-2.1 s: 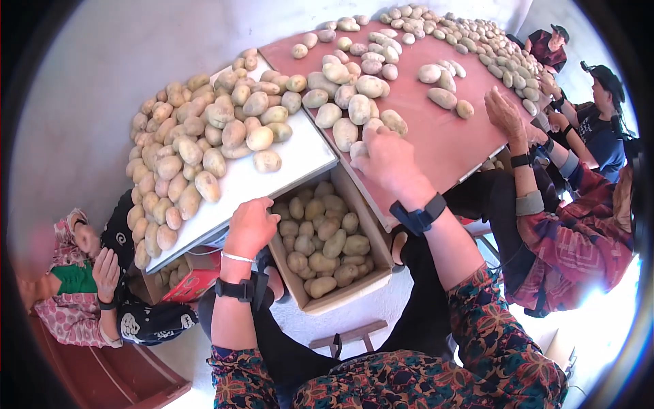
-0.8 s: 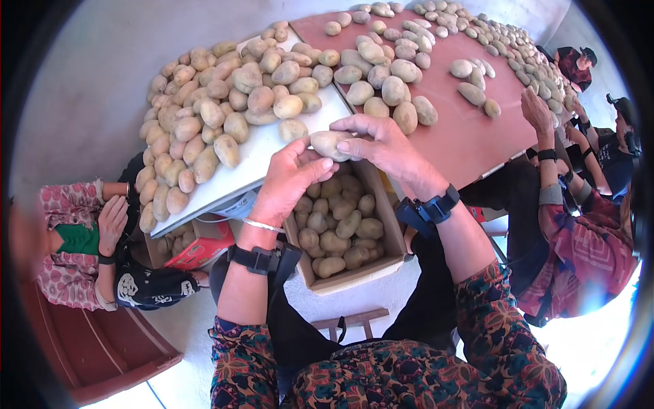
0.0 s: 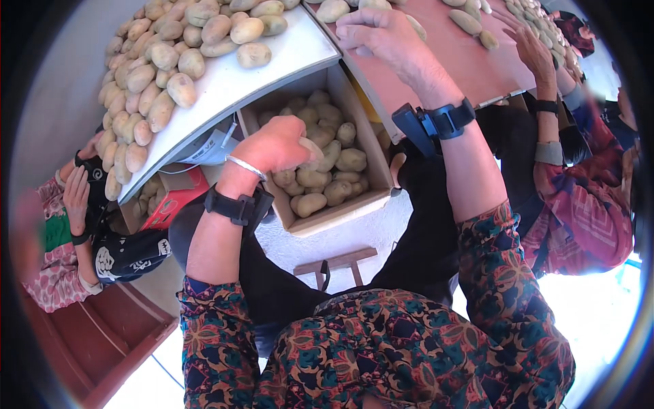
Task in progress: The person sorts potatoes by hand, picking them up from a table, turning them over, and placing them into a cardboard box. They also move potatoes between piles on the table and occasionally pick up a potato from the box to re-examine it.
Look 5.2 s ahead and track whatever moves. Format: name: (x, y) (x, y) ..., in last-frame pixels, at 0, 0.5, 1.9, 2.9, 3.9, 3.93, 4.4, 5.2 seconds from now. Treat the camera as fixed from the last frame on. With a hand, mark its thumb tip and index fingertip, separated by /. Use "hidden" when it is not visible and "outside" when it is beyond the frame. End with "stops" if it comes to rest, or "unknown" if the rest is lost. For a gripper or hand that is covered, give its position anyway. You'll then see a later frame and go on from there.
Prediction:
pale round potato: hidden hidden hidden hidden (348, 86) (349, 89) (364, 180) (364, 180)
left hand: (303, 153)/(298, 142) (314, 140)/(311, 138) (278, 124)/(273, 117) (281, 120)/(273, 112) (259, 108)/(258, 103) (258, 108)/(257, 103) (252, 104)/(251, 97) (256, 103)/(255, 96)
right hand: (341, 32)/(338, 28) (415, 3)/outside (362, 20)/(360, 22) outside (333, 82)/(315, 74) (331, 88)/(313, 79) (349, 138)/(350, 128) (418, 22)/(418, 19)

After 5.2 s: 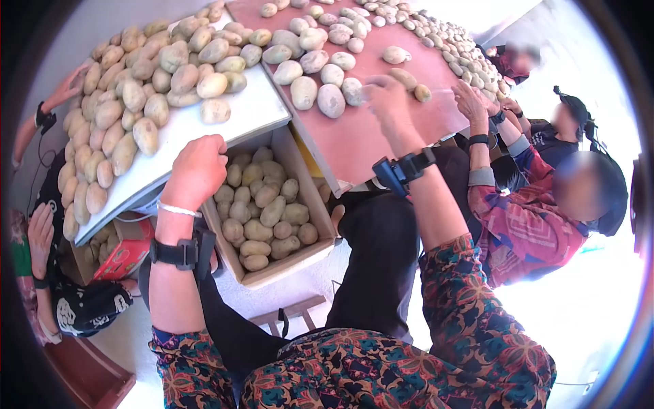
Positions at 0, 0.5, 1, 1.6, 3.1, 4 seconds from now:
pinkish oval potato: (330, 100) (331, 99) (332, 99) (337, 112) stops
left hand: (218, 160)/(217, 153) (233, 157)/(231, 151) (242, 157)/(238, 149) (240, 160)/(236, 152) (239, 161)/(236, 151) (232, 161)/(230, 154)
right hand: (364, 87)/(363, 83) (331, 81)/(342, 78) (328, 94)/(348, 90) (331, 116)/(346, 101) (333, 124)/(345, 104) (334, 124)/(345, 103)

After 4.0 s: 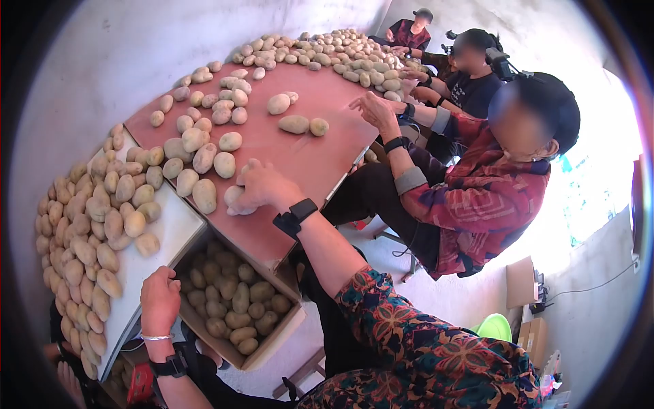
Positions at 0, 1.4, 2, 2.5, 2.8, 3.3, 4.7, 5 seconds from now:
greyish oval potato: (251, 168) (249, 172) (224, 203) (204, 232) (192, 251) (201, 248) stops
pinkish oval potato: (236, 198) (235, 200) (234, 201) (196, 244) (184, 274) (189, 288) hidden hidden
left hand: (176, 285)/(172, 279) (178, 286)/(174, 277) (175, 283)/(171, 278) (172, 263)/(184, 268) (182, 271)/(188, 265) (183, 296)/(178, 283) (165, 291)/(163, 283) (150, 274)/(146, 265)
right hand: (236, 216)/(242, 187) (238, 221)/(241, 192) (234, 222)/(240, 198) (202, 269)/(188, 230) (196, 290)/(178, 262) (195, 265)/(191, 253) (189, 218)/(190, 214) (191, 208)/(191, 203)

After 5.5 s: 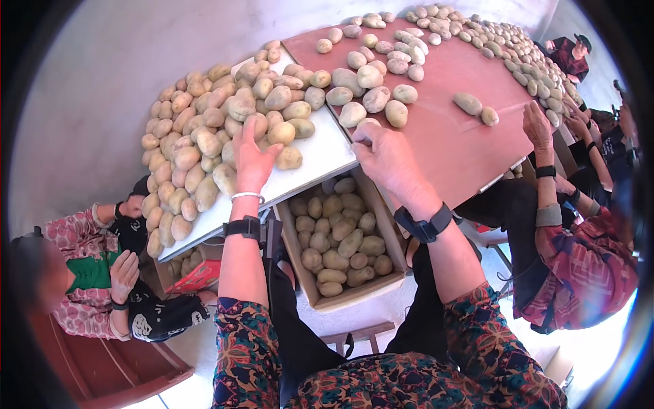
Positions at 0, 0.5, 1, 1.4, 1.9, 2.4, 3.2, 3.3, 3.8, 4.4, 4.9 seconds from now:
small tan potato: (288, 157) (288, 157) (295, 166) (302, 173) (312, 185) (272, 205) (285, 205) (293, 205) (314, 210) hidden hidden
yellow oval potato: (281, 134) (291, 132) (335, 136) stops
large brownish potato: (256, 127) (268, 126) (309, 118) (292, 128) (326, 142) (347, 211) hidden hidden hidden hidden hidden
greenish oblong potato: (301, 128) (301, 128) (327, 113) (322, 116) stops
left hand: (275, 145)/(251, 119) (296, 144)/(279, 124) (337, 147)/(332, 125) (302, 131)/(294, 119) (301, 144)/(313, 137) (255, 194)/(268, 188) (272, 196)/(282, 191) (280, 197)/(289, 190) (309, 201)/(313, 197) (312, 202)/(308, 197) (291, 186)/(274, 179)
right hand: (355, 147)/(358, 142) (344, 200)/(343, 191) (343, 215)/(341, 199) (348, 212)/(348, 196) (339, 144)/(336, 144) (348, 223)/(342, 205) (368, 153)/(365, 151) (372, 147)/(369, 147) (386, 143)/(385, 144) (405, 131)/(401, 120) (410, 126)/(411, 103)

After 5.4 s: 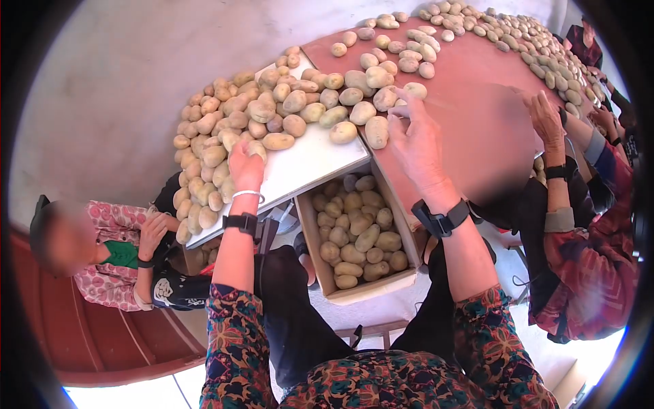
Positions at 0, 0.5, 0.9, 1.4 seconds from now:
cream oval potato: (255, 151) (257, 149) (287, 147) (276, 136)
left hand: (253, 154)/(247, 145) (267, 157)/(249, 152) (287, 158)/(281, 136) (259, 133)/(279, 122)
right hand: (396, 118)/(397, 95) (395, 120)/(397, 97) (384, 125)/(386, 104) (378, 126)/(379, 105)

